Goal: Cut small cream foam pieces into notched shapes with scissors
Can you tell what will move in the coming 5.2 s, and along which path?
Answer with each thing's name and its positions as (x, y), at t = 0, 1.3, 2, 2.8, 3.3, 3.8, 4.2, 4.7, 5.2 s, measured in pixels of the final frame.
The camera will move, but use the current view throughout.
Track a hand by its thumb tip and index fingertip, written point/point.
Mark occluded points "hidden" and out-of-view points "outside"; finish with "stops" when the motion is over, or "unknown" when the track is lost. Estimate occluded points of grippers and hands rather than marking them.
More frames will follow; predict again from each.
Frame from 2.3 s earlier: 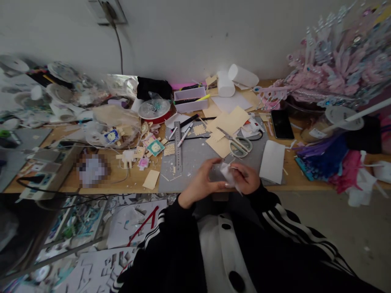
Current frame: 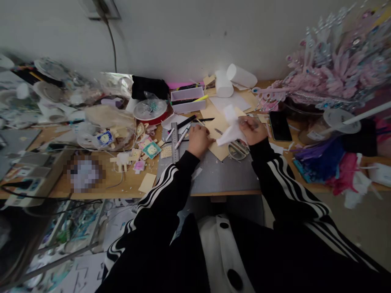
small ragged white sheet: (232, 129) (225, 131) (223, 131) (218, 133) (219, 134) (222, 134) (223, 132) (231, 119) (216, 132)
small cream foam piece: hidden (218, 132) (215, 131) stops
left hand: (211, 140)/(208, 134) (220, 132)/(218, 136) (207, 131)/(211, 128) (213, 134)/(209, 125) (213, 132)/(208, 124) (214, 133)/(209, 122) (217, 137)/(215, 128) (210, 130)/(213, 129) (211, 130)/(213, 124)
right hand: (239, 120)/(235, 121) (223, 131)/(226, 130) (231, 121)/(232, 128) (223, 128)/(226, 129) (229, 122)/(230, 134) (229, 122)/(228, 133) (228, 122)/(229, 127) (238, 120)/(238, 119) (224, 133)/(217, 136)

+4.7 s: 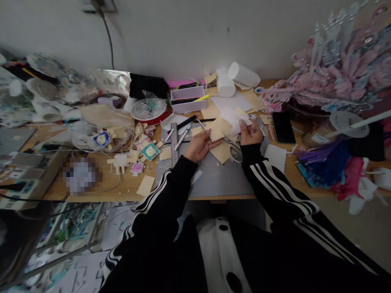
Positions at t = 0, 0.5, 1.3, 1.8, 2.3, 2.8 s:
small ragged white sheet: (233, 120) (217, 134) (212, 135) (214, 135) (233, 126) (229, 133)
small cream foam piece: (216, 134) (215, 132) (213, 129) (204, 129) hidden hidden
right hand: (241, 122)/(240, 120) (225, 134)/(218, 138) (223, 139)/(216, 134) (230, 129)/(227, 132) (244, 119)/(242, 131) (238, 124)/(240, 135)

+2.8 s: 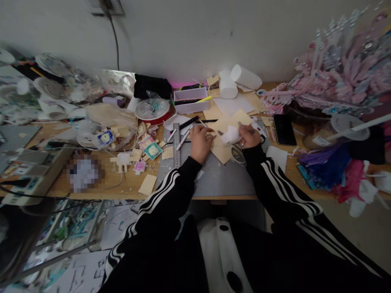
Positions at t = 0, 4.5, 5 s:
small ragged white sheet: (231, 134) (127, 166) (127, 166)
large white sheet: (175, 121) (176, 110) (223, 125)
right hand: (240, 125)/(241, 136) (181, 99)/(182, 99) (233, 125)/(243, 125)

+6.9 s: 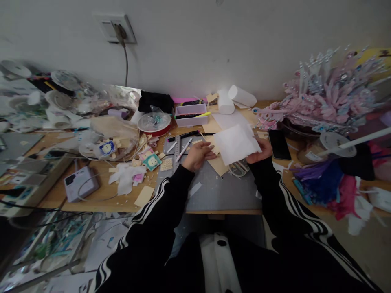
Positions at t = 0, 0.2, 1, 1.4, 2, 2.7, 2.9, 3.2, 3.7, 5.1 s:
large white sheet: (236, 143) (226, 147) (228, 142) (229, 139) (220, 142) (219, 145) stops
small cream foam piece: hidden hidden hidden (222, 143) (219, 146) (220, 153) (219, 153) (220, 154) hidden hidden
left hand: (213, 147)/(211, 145) (212, 146)/(214, 144) (215, 146)/(219, 148) (215, 141)/(217, 140) (220, 147)/(220, 146) (217, 147)/(220, 148) (217, 147)/(221, 148) (220, 149)/(221, 150) (225, 156)/(224, 151) (223, 154)/(222, 150)
right hand: (252, 137)/(250, 134) (241, 141)/(242, 140) (233, 140)/(226, 143) (228, 142)/(232, 132) (234, 139)/(243, 132) (222, 148)/(228, 148) (222, 149)/(227, 148) (223, 149)/(227, 149) (222, 149)/(227, 149) (223, 147)/(228, 145)

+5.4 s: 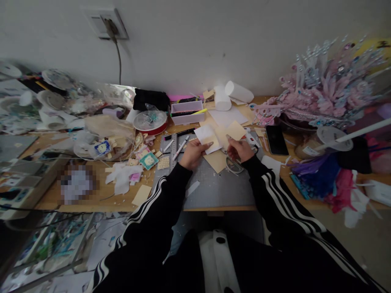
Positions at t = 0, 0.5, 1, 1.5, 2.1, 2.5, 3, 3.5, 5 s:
large white sheet: (211, 138) (218, 137) (219, 139) (218, 140) (213, 138) (215, 139) (212, 137) (215, 138) (213, 133)
small cream foam piece: (208, 142) (213, 141) (214, 141) (214, 143) (215, 144) (217, 144) (215, 143) (218, 144) (209, 139)
right hand: (224, 137)/(228, 149) (220, 141)/(219, 135) (220, 141)/(221, 134) (219, 143)/(221, 135) (221, 143)/(224, 141) (222, 142)/(223, 144) (224, 142)/(224, 142) (223, 142)/(226, 145) (243, 136)/(246, 133)

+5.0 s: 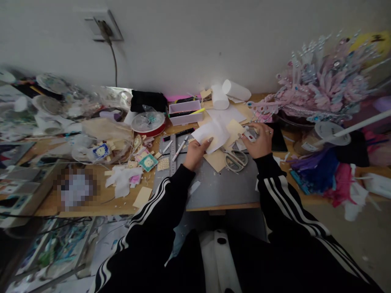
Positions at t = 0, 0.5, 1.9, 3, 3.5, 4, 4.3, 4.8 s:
white-handled scissors: (232, 158) (231, 159) (232, 167) (229, 164) (227, 163) stops
large white sheet: (212, 133) (209, 142) (219, 137) (218, 136) stops
right hand: (242, 134)/(245, 131) (238, 168)/(232, 153) (231, 175)/(225, 166) (226, 171)/(225, 162) (227, 171)/(225, 162) (227, 169)/(225, 163) (227, 171)/(224, 163) (226, 173)/(222, 162)

